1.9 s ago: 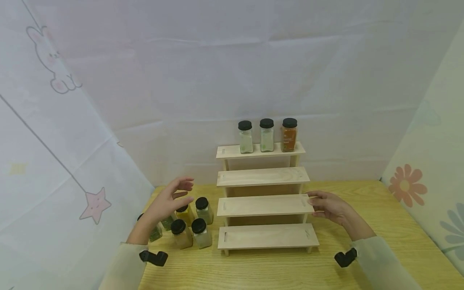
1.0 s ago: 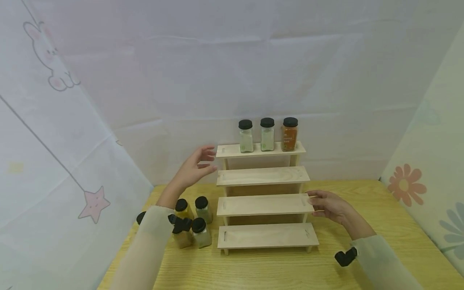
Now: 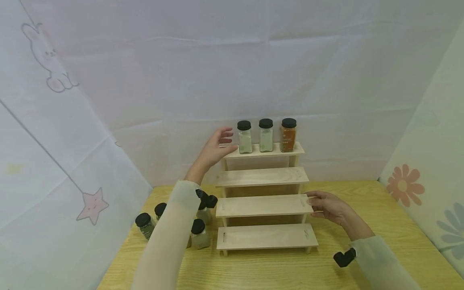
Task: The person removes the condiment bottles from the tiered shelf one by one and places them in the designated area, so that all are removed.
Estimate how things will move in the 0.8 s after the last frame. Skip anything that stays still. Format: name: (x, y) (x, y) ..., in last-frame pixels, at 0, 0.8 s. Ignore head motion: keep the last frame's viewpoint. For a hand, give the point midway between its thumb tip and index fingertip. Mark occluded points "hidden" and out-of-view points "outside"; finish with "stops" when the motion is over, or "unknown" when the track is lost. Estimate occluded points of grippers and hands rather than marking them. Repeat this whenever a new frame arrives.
left hand: (229, 136) (239, 130)

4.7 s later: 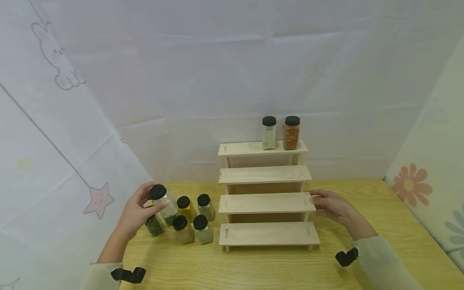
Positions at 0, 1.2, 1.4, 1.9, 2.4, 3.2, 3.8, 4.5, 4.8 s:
white spice jar with black lid: (164, 201) (161, 218) (160, 219) (161, 224) (165, 229) stops
left hand: (157, 194) (154, 213) (153, 213) (156, 219) (159, 222) (160, 223) (160, 222) (161, 200) (173, 189)

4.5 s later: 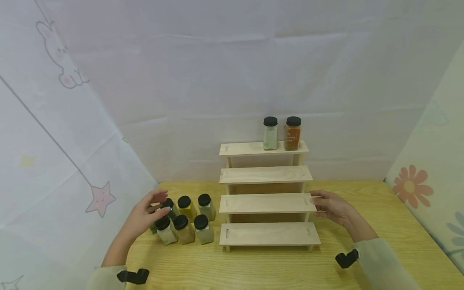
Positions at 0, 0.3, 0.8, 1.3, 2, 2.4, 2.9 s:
left hand: (163, 199) (174, 188) (195, 172) (216, 157) (235, 141) (244, 134) (257, 127)

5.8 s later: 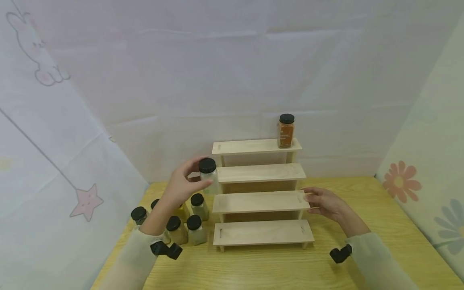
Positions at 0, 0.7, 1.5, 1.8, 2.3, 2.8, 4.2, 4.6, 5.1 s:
white spice jar with black lid: (210, 176) (181, 200) (147, 218) (138, 223) (130, 229) (131, 233) (137, 239) (133, 237) (133, 237)
left hand: (205, 168) (175, 190) (138, 209) (129, 215) (121, 222) (123, 225) (128, 228) (122, 208) (148, 188)

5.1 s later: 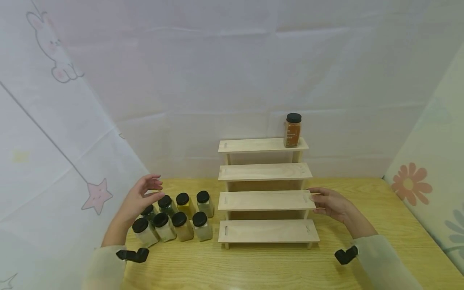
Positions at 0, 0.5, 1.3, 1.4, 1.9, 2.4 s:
left hand: (156, 184) (179, 172) (207, 155) (211, 153) (230, 144) (250, 135)

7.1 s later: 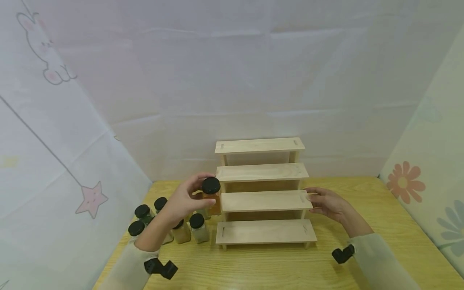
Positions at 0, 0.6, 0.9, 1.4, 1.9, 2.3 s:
orange spice jar with black lid: (212, 197) (197, 211) (186, 220) (172, 230) (165, 239) (163, 245)
left hand: (210, 188) (194, 206) (182, 214) (166, 223) (158, 234) (157, 240)

